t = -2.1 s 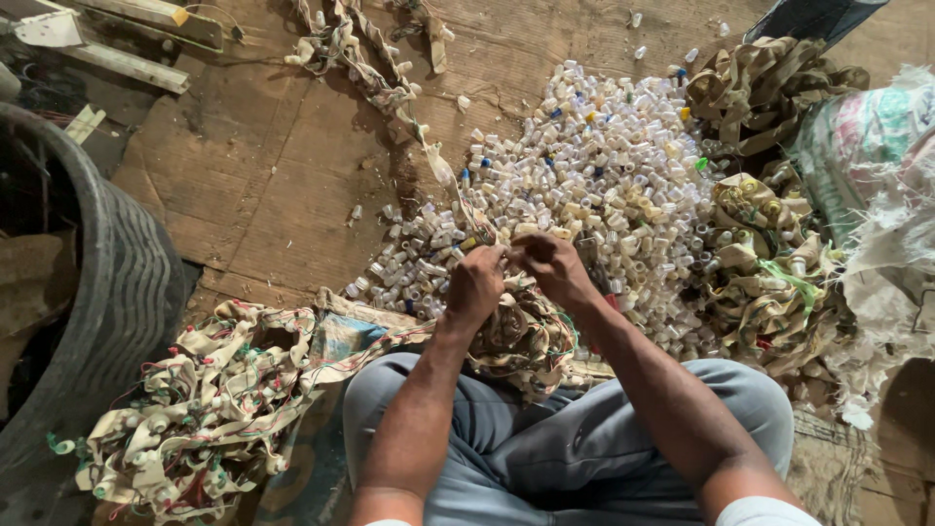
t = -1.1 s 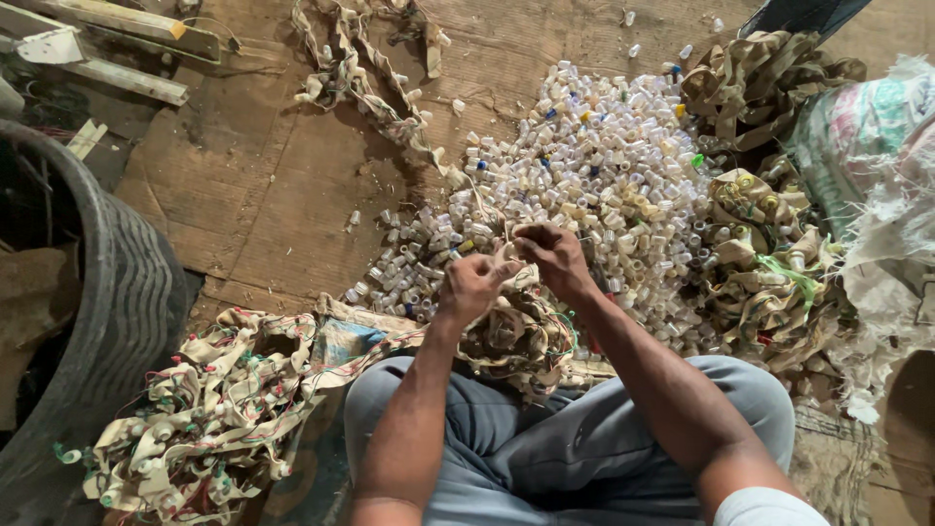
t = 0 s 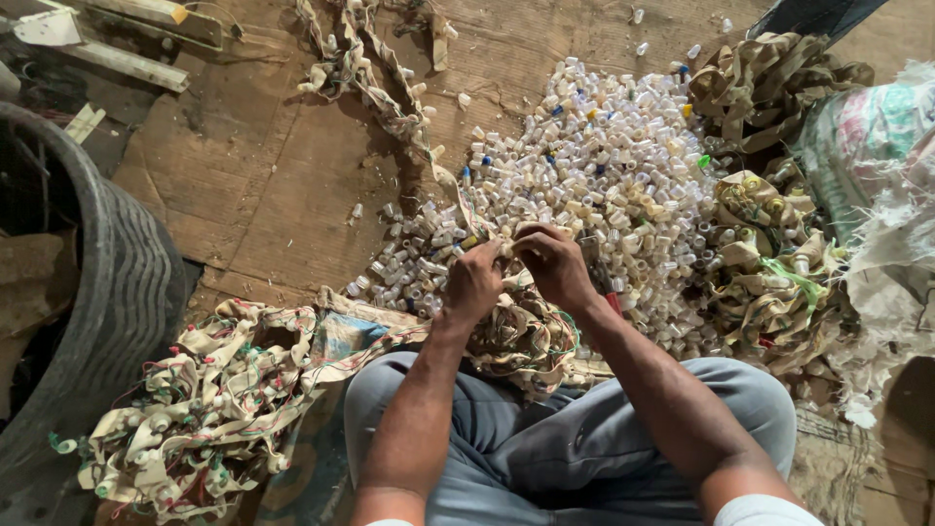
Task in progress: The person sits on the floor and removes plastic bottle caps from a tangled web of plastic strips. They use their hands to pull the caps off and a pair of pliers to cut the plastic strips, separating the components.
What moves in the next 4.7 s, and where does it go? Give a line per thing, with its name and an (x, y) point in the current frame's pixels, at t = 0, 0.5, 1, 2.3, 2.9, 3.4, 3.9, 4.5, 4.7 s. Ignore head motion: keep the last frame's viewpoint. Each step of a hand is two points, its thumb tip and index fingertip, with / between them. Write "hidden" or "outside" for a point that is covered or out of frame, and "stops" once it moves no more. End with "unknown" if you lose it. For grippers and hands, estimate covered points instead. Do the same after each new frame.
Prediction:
left hand: (490, 263)/(496, 241) (492, 255)/(498, 233) (492, 252)/(496, 230) (514, 267)/(517, 265) (514, 257)/(507, 236) (511, 249)/(508, 236) stops
right hand: (517, 253)/(515, 245) (514, 249)/(512, 240) (519, 245)/(517, 239) (536, 241)/(533, 221) (527, 237)/(523, 232) (530, 238)/(520, 240) (527, 239)/(516, 235) (561, 232)/(547, 217) (558, 228)/(557, 204)

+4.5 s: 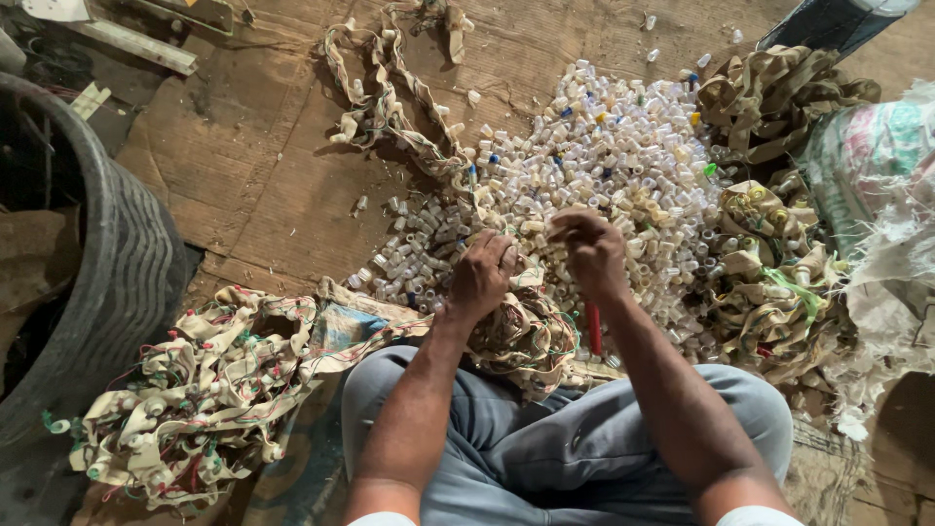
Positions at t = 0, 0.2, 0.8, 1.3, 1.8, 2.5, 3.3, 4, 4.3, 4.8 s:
tangled beige strip with caps: (523, 278) (524, 276) (519, 258) (484, 272) (503, 248) (546, 221) (574, 210) (545, 297) (561, 270) (530, 297)
left hand: (516, 250)/(511, 241) (517, 250)/(511, 241) (508, 247)/(498, 225) (441, 198)/(448, 213) (389, 53)/(370, 42) (359, 63)/(364, 75) (422, 71)/(439, 103) (528, 293)/(519, 278) (545, 257)/(538, 249) (469, 294)/(477, 274)
right hand: (568, 236)/(555, 220) (565, 232)/(565, 208) (541, 232)/(537, 239) (524, 291)/(521, 285) (536, 287)/(537, 282) (732, 225)/(731, 219) (628, 245)/(632, 231) (584, 273)/(574, 267) (639, 244)/(636, 237) (611, 306)/(605, 274)

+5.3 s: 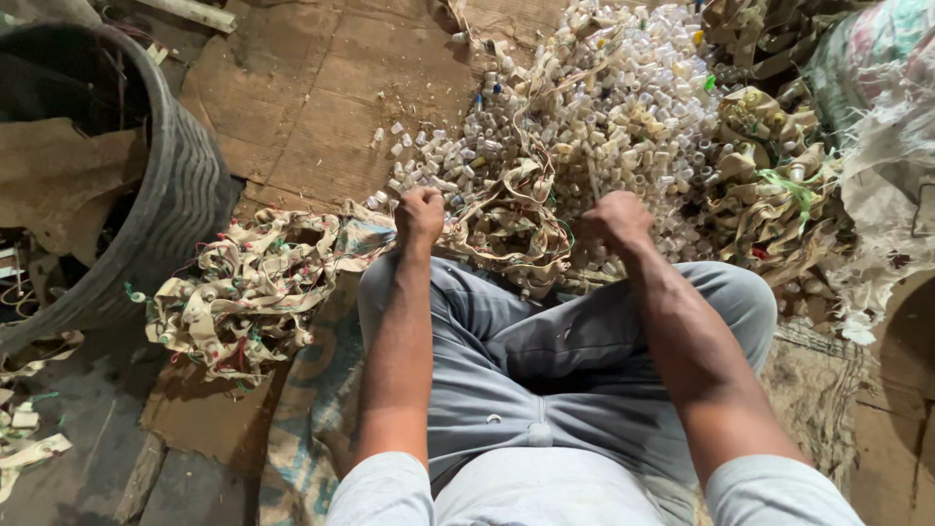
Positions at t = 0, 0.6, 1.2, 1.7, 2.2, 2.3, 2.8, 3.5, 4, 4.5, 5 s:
tangled beige strip with caps: (519, 197) (518, 193) (507, 205) (599, 192) (577, 191) (580, 186) (604, 169) (593, 169) (530, 201) (549, 184) (508, 171)
red-handled pliers: (596, 234) (604, 180) (551, 180) (831, 98) (721, 131) (709, 142) (565, 188) (538, 204) (559, 217) (597, 168) (581, 164)
left hand: (435, 193)/(437, 193) (453, 185)/(447, 197) (432, 177)/(434, 191) (352, 184)/(356, 203) (406, 204)/(400, 200) (430, 201)/(410, 196) (489, 203)/(488, 195) (504, 200)/(521, 228) (480, 241)/(488, 247) (508, 233)/(510, 193) (499, 167)/(515, 163)
right hand: (585, 215)/(599, 211) (596, 211)/(593, 189) (543, 216)/(540, 199) (765, 108)/(791, 107) (691, 161)/(699, 164) (683, 164)/(689, 168) (547, 213)/(549, 203) (530, 257)/(523, 228) (544, 234)/(540, 224) (568, 199)/(566, 177) (577, 196)/(584, 189)

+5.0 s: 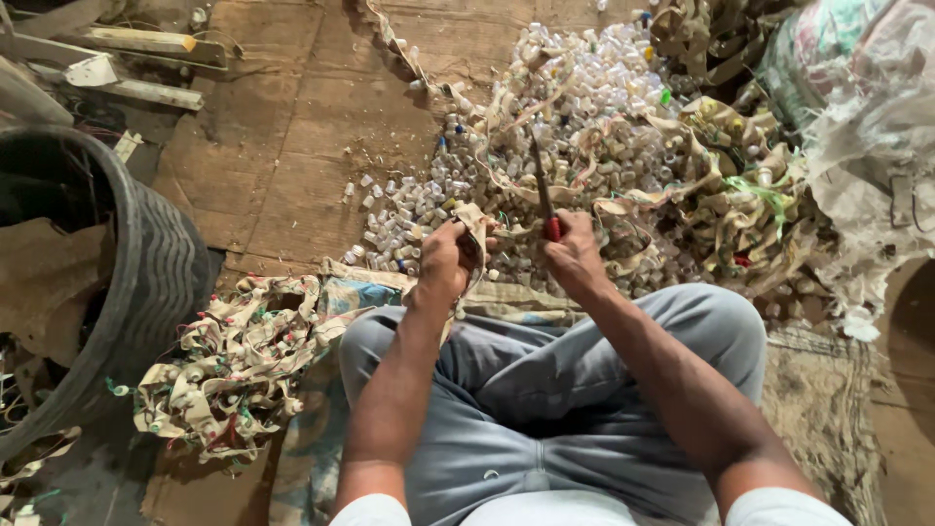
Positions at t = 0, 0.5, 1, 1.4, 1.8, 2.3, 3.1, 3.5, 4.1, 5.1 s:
tangled beige strip with caps: (473, 222) (475, 232) (472, 231) (466, 234) (464, 239) (475, 233) (483, 221) stops
red-handled pliers: (546, 205) (529, 234) (521, 231) (526, 235) (519, 247) (517, 260) (501, 279) (497, 275) (497, 282) (514, 259)
left hand: (463, 220)/(479, 213) (472, 223)/(477, 227) (471, 224)/(475, 236) (467, 231)/(450, 205) (455, 221)/(447, 216) (455, 219)/(462, 213) (468, 225)/(473, 216) (465, 222)/(468, 216) (437, 225)/(441, 229) (487, 237)/(488, 208)
right hand: (543, 239)/(548, 233) (532, 268)/(528, 259) (520, 273)/(524, 260) (532, 281)/(527, 260) (537, 267)/(535, 257) (536, 305)/(517, 284) (519, 316)/(515, 300) (492, 294)/(499, 296) (490, 296)/(498, 309) (508, 280)/(502, 265)

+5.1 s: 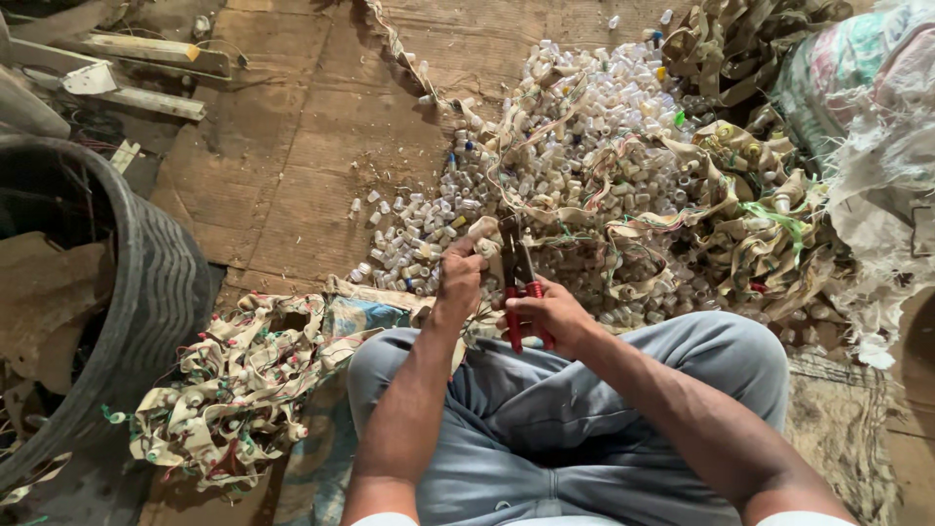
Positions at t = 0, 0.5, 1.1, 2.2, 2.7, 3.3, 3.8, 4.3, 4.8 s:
tangled beige strip with caps: (485, 237) (482, 246) (495, 242) (501, 235) (501, 233) (502, 228) stops
red-handled pliers: (519, 278) (521, 284) (495, 306) (504, 302) stops
left hand: (490, 253)/(492, 223) (465, 237)/(469, 236) (471, 240)/(475, 238) (480, 237)/(481, 231) (482, 235)/(482, 232) (474, 235)/(479, 234) (479, 237)/(479, 235) (478, 239)/(480, 237) (460, 233)/(466, 232)
right hand: (512, 301)/(506, 284) (523, 314)/(520, 305) (500, 338)/(486, 323) (501, 300)/(493, 320) (497, 304)/(508, 322) (499, 314)/(506, 324) (501, 307)/(496, 310) (497, 309)/(491, 314) (497, 301)/(510, 324)

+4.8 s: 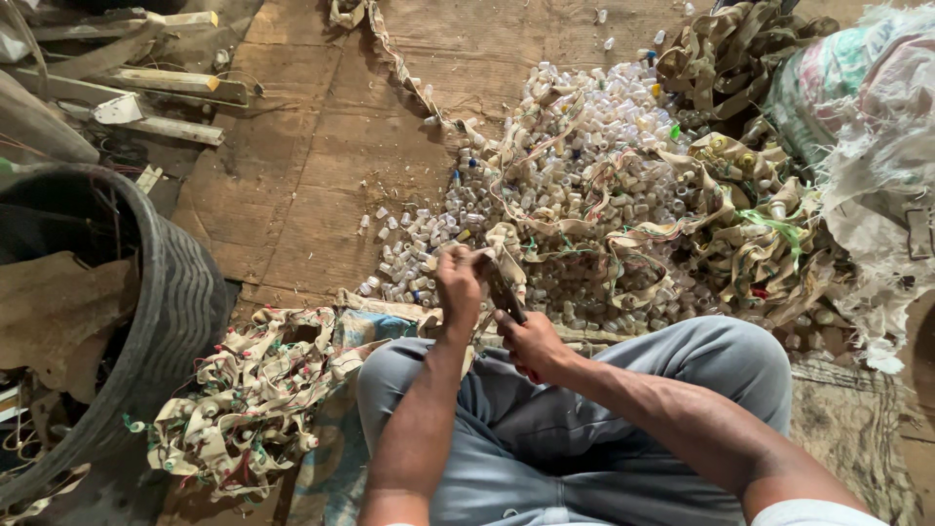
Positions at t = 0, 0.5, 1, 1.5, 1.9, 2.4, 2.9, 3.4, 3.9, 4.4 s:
tangled beige strip with caps: (504, 241) (493, 247) (481, 241) (495, 247) (498, 253) (507, 251) (507, 251) (502, 276) (497, 269) (491, 268)
red-handled pliers: (508, 310) (498, 324) (522, 297) (533, 288) (535, 282) (531, 279) (531, 283) (526, 273) (526, 311) (532, 302)
left hand: (461, 249)/(467, 248) (472, 251)/(480, 240) (467, 248)/(474, 240) (470, 248)/(486, 246) (481, 252)/(490, 255) (504, 269)/(512, 253) (506, 268)/(508, 262) (503, 272)/(506, 268) (481, 256)/(484, 253) (476, 255)/(481, 251)
right hand: (498, 315)/(511, 337) (492, 338)/(513, 359) (511, 309)/(503, 310) (527, 298)/(521, 296) (530, 295)/(523, 288) (524, 294)/(515, 280) (526, 297)/(519, 284) (527, 298)/(517, 282) (522, 321)/(511, 311) (530, 326)/(520, 318)

